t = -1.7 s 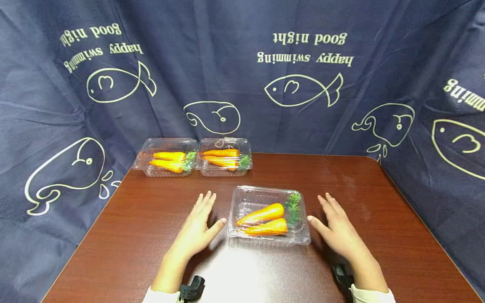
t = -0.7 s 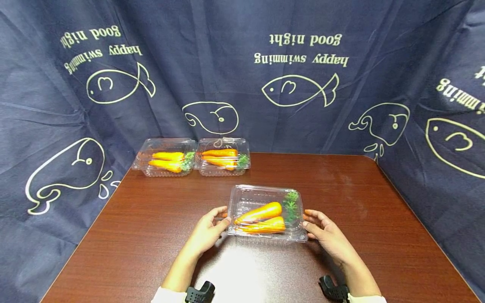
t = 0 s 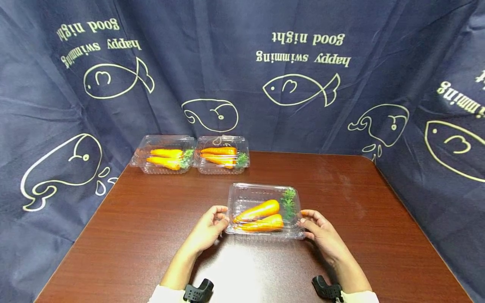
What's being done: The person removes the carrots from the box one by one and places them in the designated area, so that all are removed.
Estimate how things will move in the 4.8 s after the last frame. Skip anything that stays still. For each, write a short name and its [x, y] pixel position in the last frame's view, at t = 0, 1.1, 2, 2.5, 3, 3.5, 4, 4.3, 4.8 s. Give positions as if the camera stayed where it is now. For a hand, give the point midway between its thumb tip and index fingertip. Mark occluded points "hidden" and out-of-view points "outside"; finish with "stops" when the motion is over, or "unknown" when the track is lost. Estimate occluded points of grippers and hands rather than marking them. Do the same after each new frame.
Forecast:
left hand: [233, 216] [233, 221] [235, 224] stops
right hand: [305, 217] [299, 222] [298, 225] [298, 224] [299, 220] [300, 224] [296, 226] [297, 228] [300, 213]

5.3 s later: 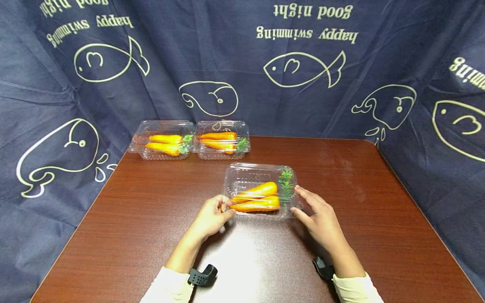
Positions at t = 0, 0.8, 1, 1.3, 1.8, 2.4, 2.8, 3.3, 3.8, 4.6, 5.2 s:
left hand: [238, 210] [233, 210] [230, 207] [228, 198] [230, 197] [231, 199] [231, 199] [231, 198] [231, 199] [233, 207] [233, 215]
right hand: [299, 201] [304, 194] [306, 191] [306, 186] [307, 176] [308, 165] [304, 159] [301, 158] [297, 164] [299, 172] [301, 179]

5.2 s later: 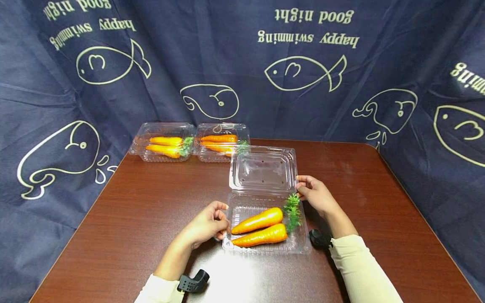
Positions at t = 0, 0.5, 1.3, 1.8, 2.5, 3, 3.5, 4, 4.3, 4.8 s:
clear plastic clamshell box: [264, 199] [274, 202] [286, 205] [289, 202] [286, 199] [282, 200] [283, 196] [273, 194] [268, 195] [267, 196]
clear box of deep orange carrots: [222, 142] [222, 142] [222, 142] [222, 142] [222, 142] [222, 142] [222, 143] [214, 143] [210, 142] [209, 142]
clear box of yellow-orange carrots: [163, 142] [163, 142] [163, 142] [163, 142] [163, 142] [163, 142] [163, 142] [155, 142] stops
left hand: [233, 218] [242, 219] [253, 221] [258, 218] [256, 214] [252, 214] [253, 211] [244, 210] [238, 210] [237, 209]
right hand: [301, 182] [310, 185] [319, 186] [321, 184] [318, 182] [314, 181] [314, 178] [305, 176] [300, 176] [305, 169]

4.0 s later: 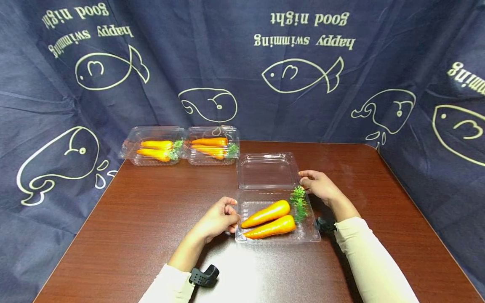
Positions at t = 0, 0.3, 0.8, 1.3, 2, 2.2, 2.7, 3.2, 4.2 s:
orange carrot with green top: [269, 213] [269, 213] [269, 213] [269, 213] [269, 213] [269, 213] [259, 214] [258, 213] [255, 197]
right hand: [304, 178] [299, 178] [304, 171] [280, 182] [265, 202] [264, 206] [262, 212] [264, 216] [265, 201]

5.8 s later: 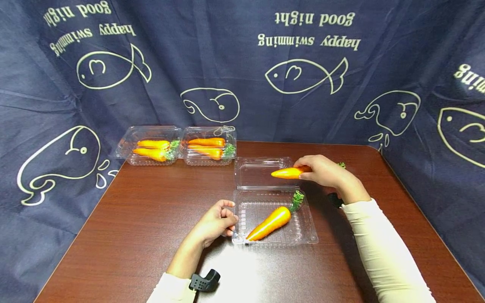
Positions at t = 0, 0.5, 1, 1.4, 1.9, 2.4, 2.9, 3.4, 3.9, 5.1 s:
orange carrot with green top: [297, 173] [314, 169] [321, 167] [323, 162] [324, 164] [325, 163] stops
right hand: [302, 173] [319, 170] [327, 168] [329, 163] [331, 163] [332, 163] [323, 164] [304, 168] [285, 178] [261, 213]

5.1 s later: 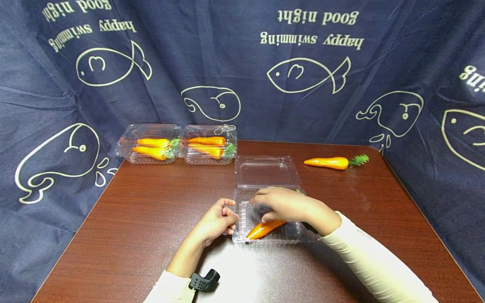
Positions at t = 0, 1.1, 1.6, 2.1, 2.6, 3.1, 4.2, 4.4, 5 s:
orange carrot with green top: [269, 225] [266, 225] [265, 224] [268, 219] [276, 211] [291, 197] [320, 181] [322, 180] [323, 175]
right hand: [261, 214] [268, 232] [268, 231] [270, 224] [277, 216] [291, 201] [320, 183] [323, 181] [325, 176]

